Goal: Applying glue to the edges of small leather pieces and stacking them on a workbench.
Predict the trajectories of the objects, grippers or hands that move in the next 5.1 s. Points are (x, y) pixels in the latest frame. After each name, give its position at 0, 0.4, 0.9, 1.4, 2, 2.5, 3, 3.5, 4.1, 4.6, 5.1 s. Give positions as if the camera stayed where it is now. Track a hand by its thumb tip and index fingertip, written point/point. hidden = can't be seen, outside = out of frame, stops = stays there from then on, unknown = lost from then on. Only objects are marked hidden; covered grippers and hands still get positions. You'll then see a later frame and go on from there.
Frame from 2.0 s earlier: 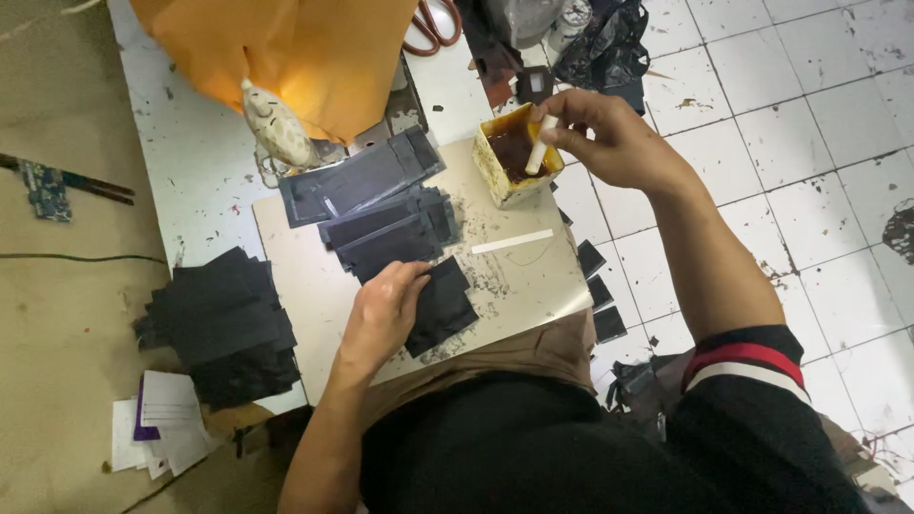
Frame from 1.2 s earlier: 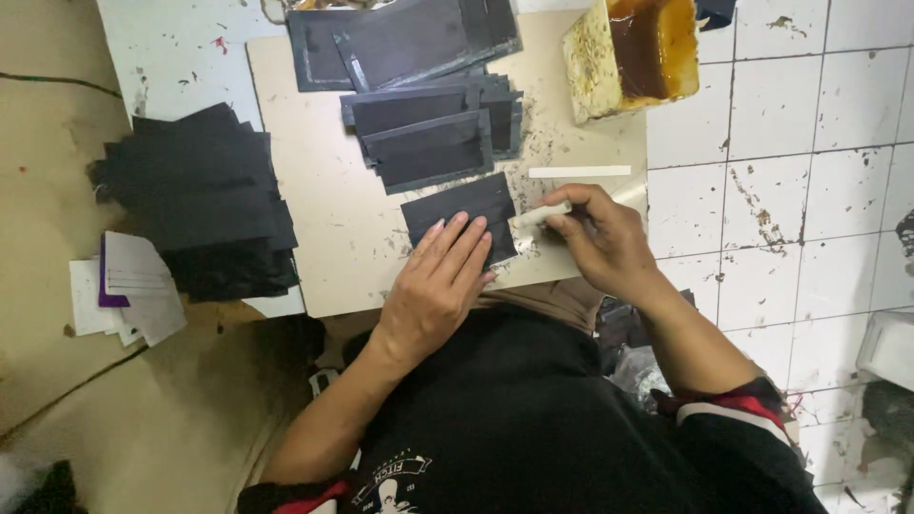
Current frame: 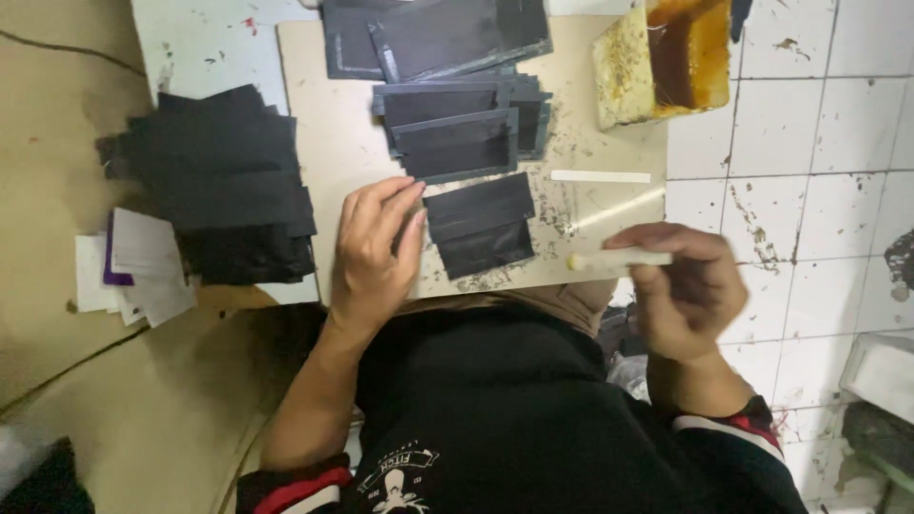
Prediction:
white glue applicator stick: (618, 260) (453, 241) (486, 258) (549, 201) (540, 207) (536, 210) (536, 206) (758, 109) (721, 62) (754, 73) (894, 176)
small black leather piece: (480, 226) (487, 220) (489, 221) (491, 226) outside outside hidden hidden outside stops
small black leather piece: hidden hidden hidden hidden hidden hidden hidden hidden hidden (252, 258) (356, 276)
left hand: (419, 210)/(422, 184) (422, 214)/(415, 190) (425, 217)/(420, 201) (443, 222)/(427, 214) outside outside outside (253, 230)/(230, 170) (255, 232)/(231, 184) (258, 230)/(224, 203) (341, 279)/(333, 241)
right hand: (640, 265)/(656, 251) (459, 244)/(456, 232) (499, 257)/(490, 241) (566, 208)/(573, 196) (556, 218)/(561, 201) (554, 217)/(552, 203) (550, 209)/(556, 191) (777, 114)/(805, 104) (715, 63)/(722, 53) (762, 61)/(768, 45) outside/(908, 141)

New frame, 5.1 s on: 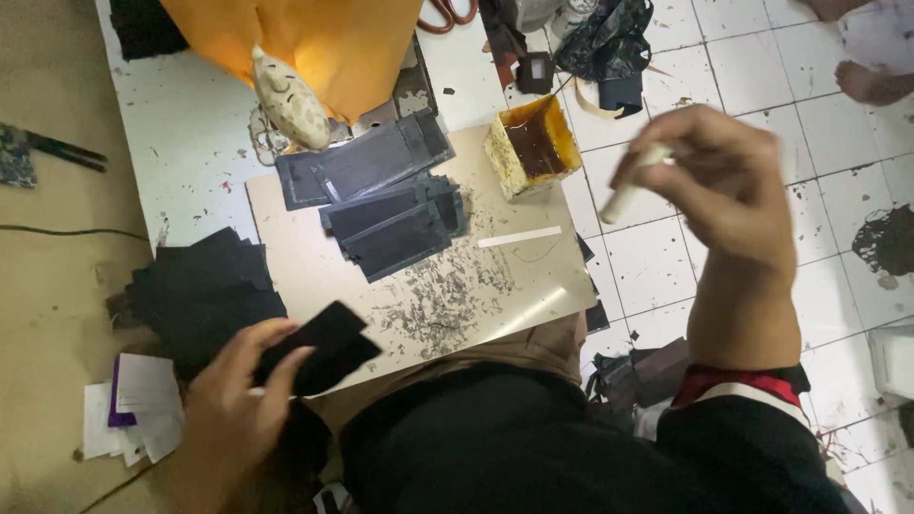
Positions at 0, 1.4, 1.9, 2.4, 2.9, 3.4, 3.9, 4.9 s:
white glue applicator stick: (633, 184) (544, 290) (418, 320) (389, 327) (544, 280) (486, 253) (451, 258) (434, 263)
small black leather piece: (317, 351) (428, 302) (417, 306) (416, 304) (423, 308) (423, 317) (141, 166) (163, 62)
left hand: (305, 357)/(294, 326) (429, 295)/(411, 268) (371, 306)/(354, 287) (372, 310)/(353, 289) (394, 304)/(371, 278) (406, 315)/(389, 297) (98, 149)/(62, 133) (121, 55)/(134, 57)
right hand: (641, 176)/(628, 162) (559, 286)/(559, 270) (425, 320)/(425, 304) (387, 333)/(384, 319) (561, 271)/(567, 257) (502, 250)/(501, 242) (466, 255)/(465, 245) (441, 266)/(437, 254)

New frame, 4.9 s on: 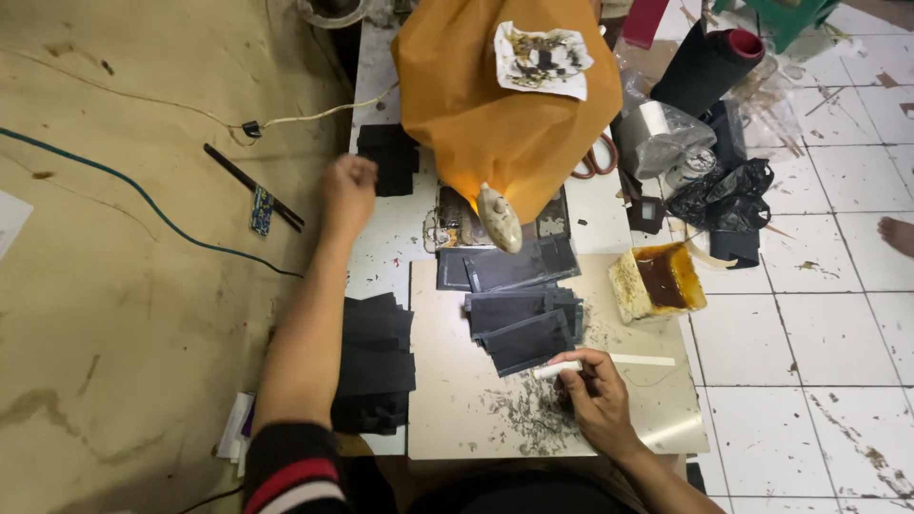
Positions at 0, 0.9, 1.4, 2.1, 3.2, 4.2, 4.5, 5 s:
white glue applicator stick: (558, 368) (592, 387) (591, 376) (587, 374) (594, 382) (624, 385) (584, 392) (573, 400)
small black leather piece: hidden hidden hidden hidden (362, 409) (536, 404) (530, 401) (529, 398)
left hand: (368, 170)/(375, 172) (376, 387)/(361, 347) (372, 390)/(361, 356) (372, 389)/(365, 359) (383, 383)/(371, 347) (543, 387)/(543, 364) (537, 405)/(537, 389) (535, 401)/(533, 388)
right hand: (564, 372)/(562, 361) (606, 381)/(604, 366) (607, 373)/(606, 360) (602, 370)/(602, 359) (606, 378)/(605, 365) (630, 386)/(638, 371) (582, 391)/(586, 379) (572, 402)/(571, 389)

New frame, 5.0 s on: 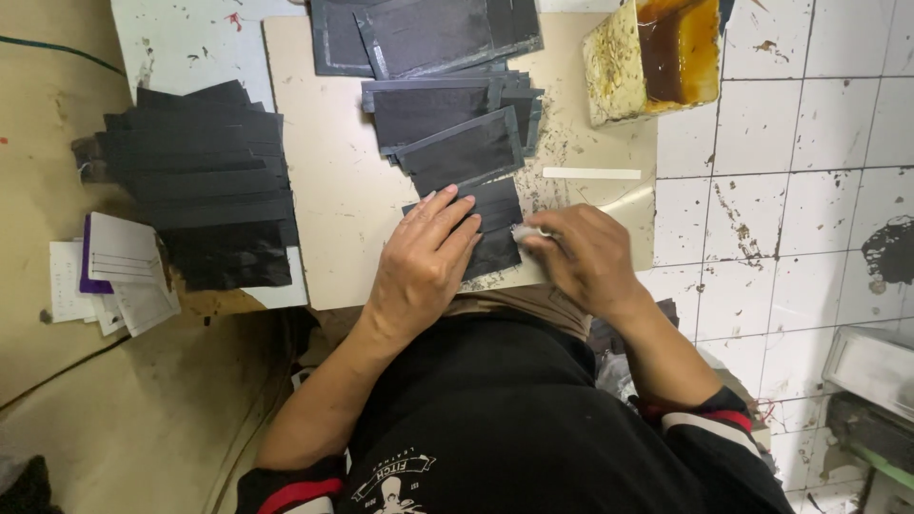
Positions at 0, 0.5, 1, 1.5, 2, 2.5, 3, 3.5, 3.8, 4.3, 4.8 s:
white glue applicator stick: (530, 231) (676, 317) (440, 255) (431, 256) (578, 212) (559, 201) (565, 203) (522, 186) (515, 186) (516, 201) (513, 187)
small black leather piece: (473, 231) (468, 232) (466, 230) (464, 228) (472, 235) (470, 238) (448, 228) outside outside outside outside
left hand: (480, 234)/(479, 219) (411, 215)/(401, 189) (411, 222)/(400, 196) (409, 221)/(399, 197) (434, 230)/(416, 205) (442, 239)/(419, 221) (410, 234)/(415, 225) outside outside (384, 136)/(365, 181) (453, 220)/(430, 251)
right hand: (528, 234)/(528, 219) (697, 328)/(737, 325) (437, 260)/(436, 243) (429, 257)/(423, 243) (598, 214)/(604, 195) (573, 201)/(577, 183) (581, 209)/(583, 189) (532, 190)/(536, 170) (524, 191)/(526, 167) (525, 205)/(526, 182) (530, 183)/(530, 167)

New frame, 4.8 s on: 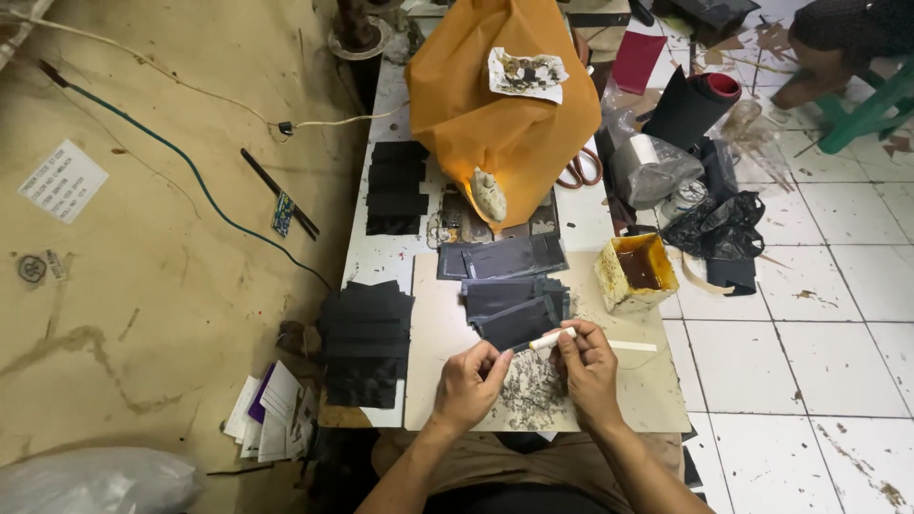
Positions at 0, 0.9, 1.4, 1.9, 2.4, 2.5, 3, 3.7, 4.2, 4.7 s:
left hand: (512, 355)/(496, 376) (505, 357)/(496, 371) (511, 363)/(503, 373) (510, 364)/(499, 379) (511, 365)/(507, 367) (513, 366)/(507, 375) (517, 365)/(497, 384) (514, 364)/(502, 378) (511, 365)/(516, 365) (520, 369)/(506, 378)

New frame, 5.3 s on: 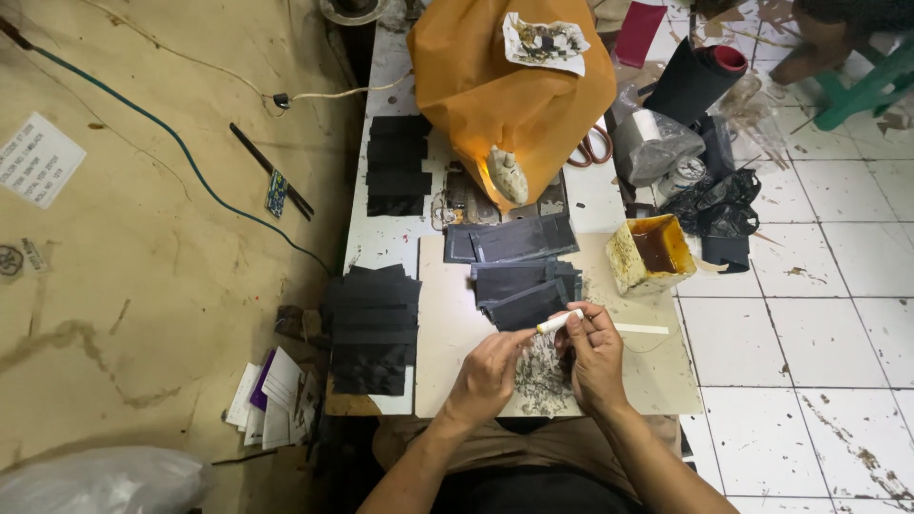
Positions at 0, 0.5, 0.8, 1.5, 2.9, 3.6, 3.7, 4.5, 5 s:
white glue applicator stick: (558, 321) (590, 322) (591, 323) (705, 247) (676, 257) (586, 358) (583, 358) (678, 389) (513, 374)
small black leather piece: hidden hidden hidden (374, 361) (546, 373) (540, 368) (540, 368) (538, 365) (524, 365)
left hand: (521, 351)/(533, 332) (508, 352)/(492, 370) (398, 343)/(397, 320) (380, 342)/(373, 308) (540, 347)/(545, 339) (544, 368)/(540, 350) (544, 368)/(540, 349) (529, 357)/(525, 336) (486, 356)/(479, 335)
right hand: (571, 316)/(569, 307) (605, 314)/(605, 308) (607, 314)/(606, 309) (716, 245)/(723, 238) (675, 249)/(677, 243) (586, 355)/(588, 343) (587, 355)/(590, 343) (690, 382)/(692, 367) (518, 376)/(520, 363)

